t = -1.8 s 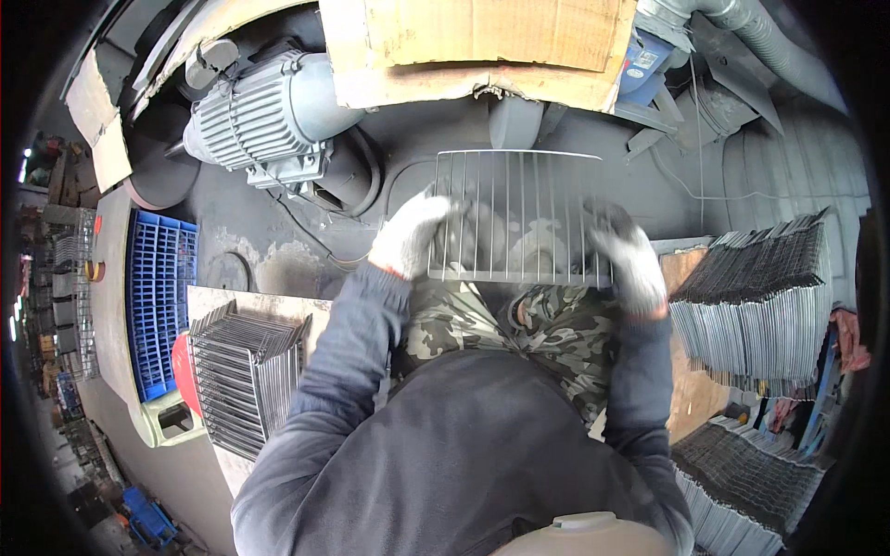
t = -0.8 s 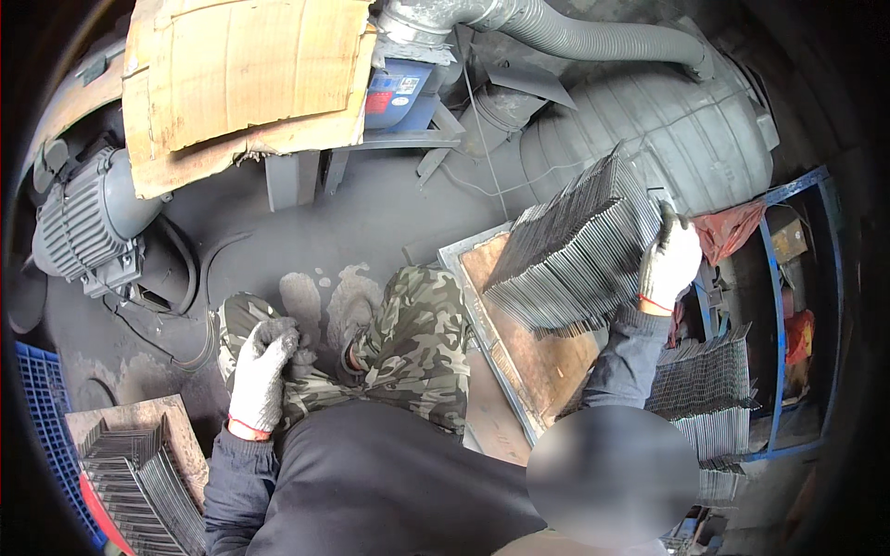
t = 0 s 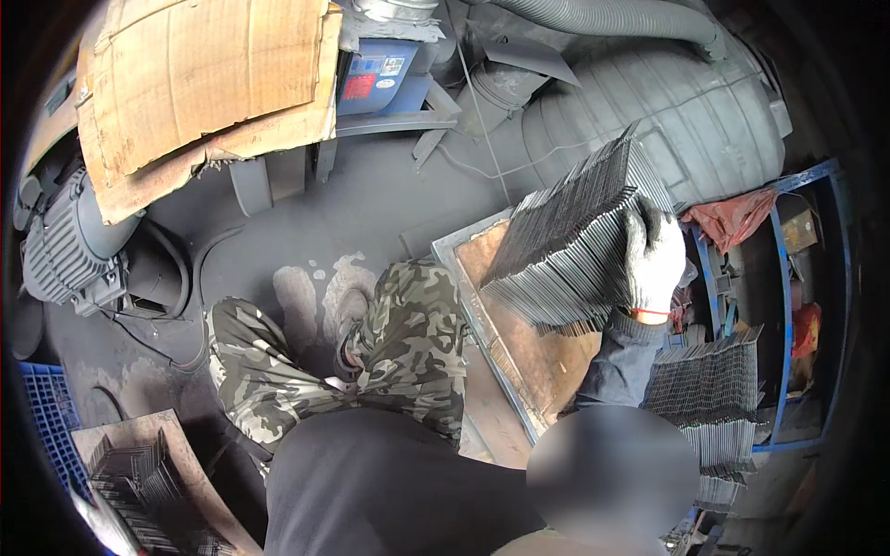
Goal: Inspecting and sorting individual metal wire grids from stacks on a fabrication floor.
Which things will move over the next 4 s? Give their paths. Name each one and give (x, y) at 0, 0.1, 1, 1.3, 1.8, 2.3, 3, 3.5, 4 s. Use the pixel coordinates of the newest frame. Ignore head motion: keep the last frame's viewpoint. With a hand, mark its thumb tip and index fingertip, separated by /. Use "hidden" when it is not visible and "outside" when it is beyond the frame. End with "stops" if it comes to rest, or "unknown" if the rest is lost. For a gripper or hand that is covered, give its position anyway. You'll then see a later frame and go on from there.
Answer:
metal wire grid: (648, 202) (652, 219) hidden hidden hidden hidden hidden hidden hidden
metal wire grid: (128, 517) (123, 508) (248, 325) (340, 249) (333, 243) (319, 258) (305, 268) (306, 268) (328, 268)
right hand: (632, 212)/(645, 199) (635, 220)/(648, 209) (273, 310)/(269, 304) (370, 231)/(371, 232) (356, 217)/(361, 208) (342, 223)/(342, 216) (331, 228)/(335, 230) (327, 232)/(334, 232) (359, 238)/(351, 236)

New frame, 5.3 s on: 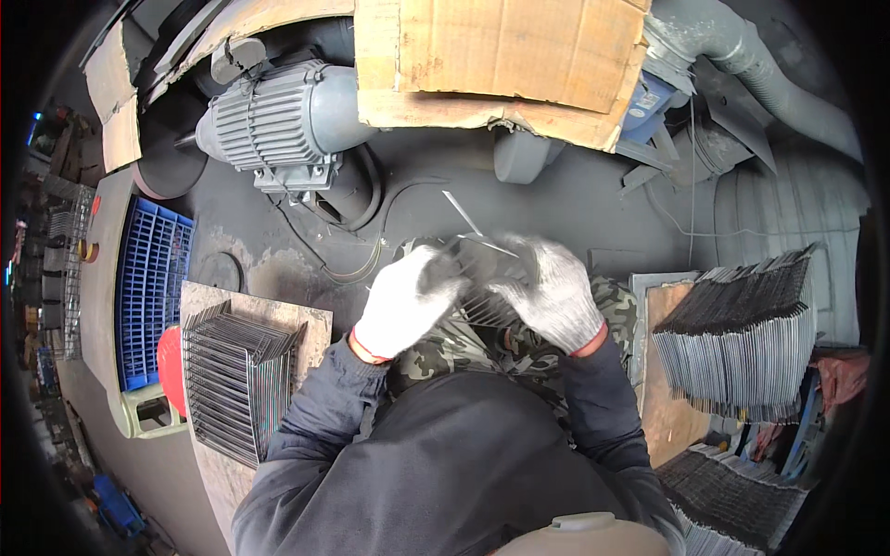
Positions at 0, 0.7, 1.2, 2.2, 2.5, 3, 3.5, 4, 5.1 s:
metal wire grid: (480, 278) (546, 226) (529, 265) (470, 240) (549, 242) (537, 238) (448, 251) (520, 296) (542, 290)
left hand: (460, 282)/(449, 262) (474, 266)/(411, 224) (490, 251)/(478, 255) (433, 231)/(430, 228) (504, 219)/(506, 217) (506, 215)/(503, 220) (394, 241)/(396, 239) (474, 272)/(472, 263) (485, 286)/(478, 266)
right hand: (499, 276)/(510, 235) (579, 270)/(595, 245) (577, 263)/(589, 240) (510, 214)/(517, 226) (604, 237)/(595, 236) (599, 249)/(591, 239) (499, 247)/(495, 240) (576, 304)/(568, 291) (605, 303)/(601, 285)

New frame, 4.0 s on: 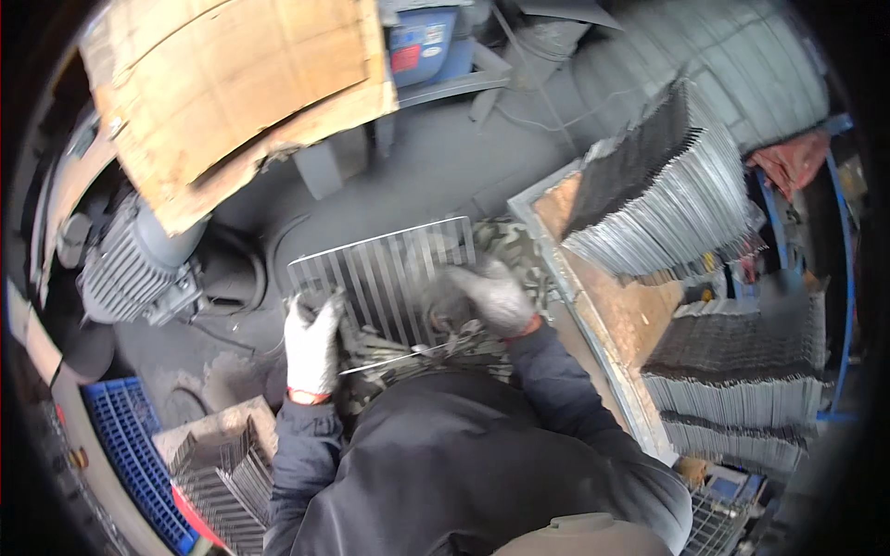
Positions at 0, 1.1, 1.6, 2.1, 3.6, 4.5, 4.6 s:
metal wire grid: (391, 295) (396, 283) (372, 231) (774, 150) hidden hidden hidden
metal wire grid: (220, 509) (220, 509) (220, 509) (220, 509) (321, 356) (396, 220) (393, 223)
left hand: (337, 299)/(333, 292) (340, 312)/(326, 298) (324, 241)/(320, 236) (176, 501)/(162, 504) (283, 321)/(230, 295) (342, 238)/(335, 245) (333, 245)/(323, 249)
right hand: (448, 270)/(436, 261) (469, 255)/(455, 241) (422, 186)/(420, 188) (767, 174)/(781, 160) (326, 306)/(318, 296) (426, 184)/(420, 186) (418, 186)/(414, 188)

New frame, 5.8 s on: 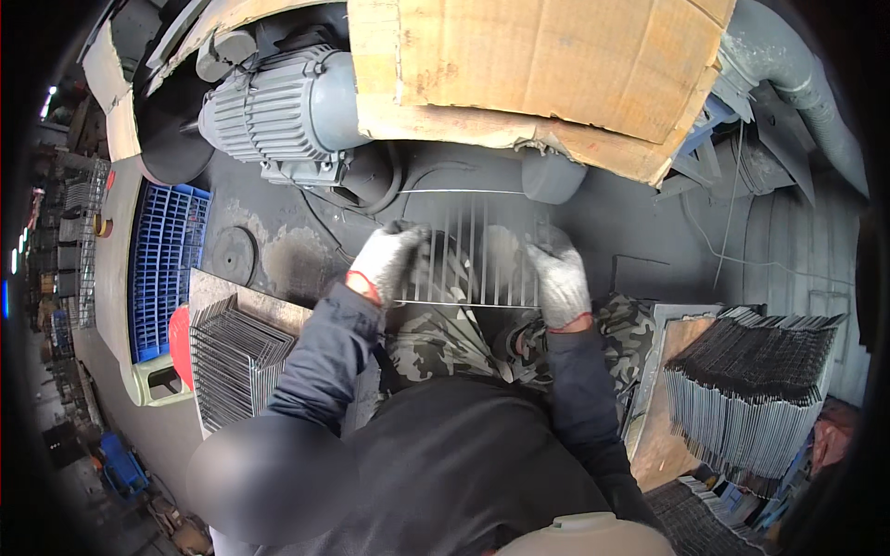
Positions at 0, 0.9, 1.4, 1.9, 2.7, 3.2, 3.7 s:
metal wire grid: (466, 247) (583, 261) (627, 305) (550, 249) (486, 248) (480, 252) (468, 245)
left hand: (429, 228)/(431, 231) (542, 241)/(542, 244) (577, 339)/(588, 309) (492, 269)/(482, 258) (462, 232)/(458, 227) (456, 230)/(450, 231) (434, 219)/(441, 221)
right hand: (533, 249)/(531, 245) (648, 278)/(647, 258) (614, 341)/(639, 308) (624, 313)/(632, 292) (554, 253)/(552, 250) (543, 249)/(547, 254) (537, 252)/(533, 241)

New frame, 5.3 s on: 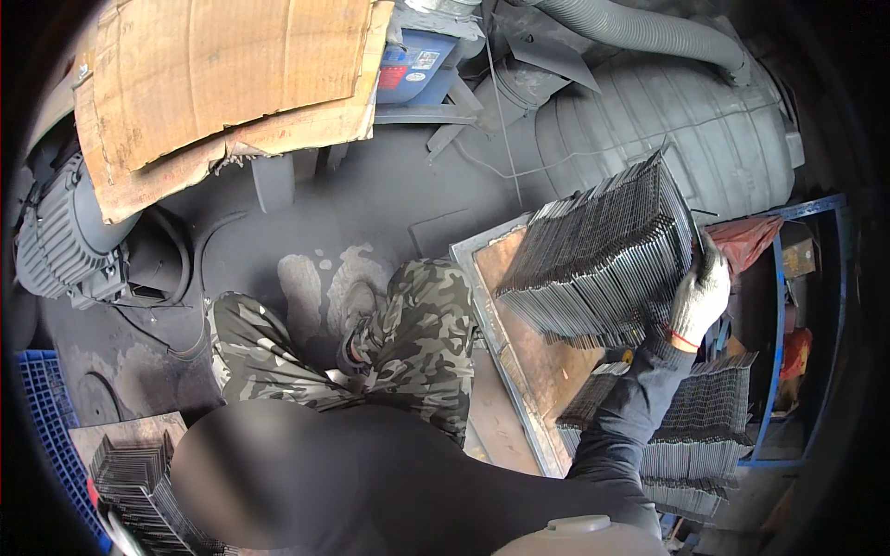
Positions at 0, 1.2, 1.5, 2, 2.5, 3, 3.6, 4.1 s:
metal wire grid: (136, 512) hidden hidden (260, 295) (312, 296) (324, 265) (319, 293) (316, 281)
right hand: (705, 256)/(709, 234) (700, 256)/(705, 231) (684, 254)/(692, 235) (566, 271)/(597, 240) (363, 276)/(363, 261) (368, 255)/(365, 250) (356, 278)/(356, 281) (362, 272)/(360, 273)

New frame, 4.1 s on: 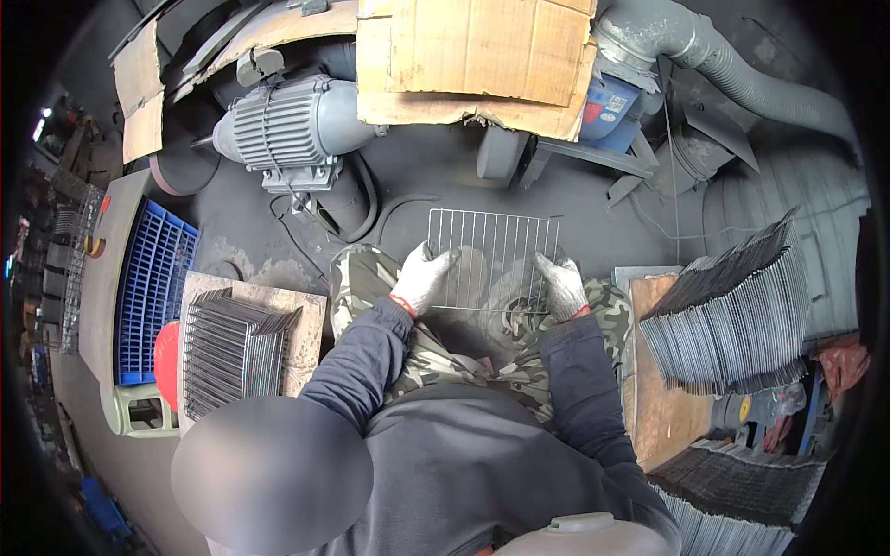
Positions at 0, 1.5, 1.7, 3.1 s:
metal wire grid: (491, 260) (503, 227) (519, 230) (516, 226)
left hand: (456, 251)/(453, 247) (467, 216)/(462, 215) (480, 218)/(478, 218) (478, 205)/(486, 212)
right hand: (539, 255)/(536, 257) (553, 217)/(551, 214) (563, 217)/(558, 218) (571, 223)/(562, 224)

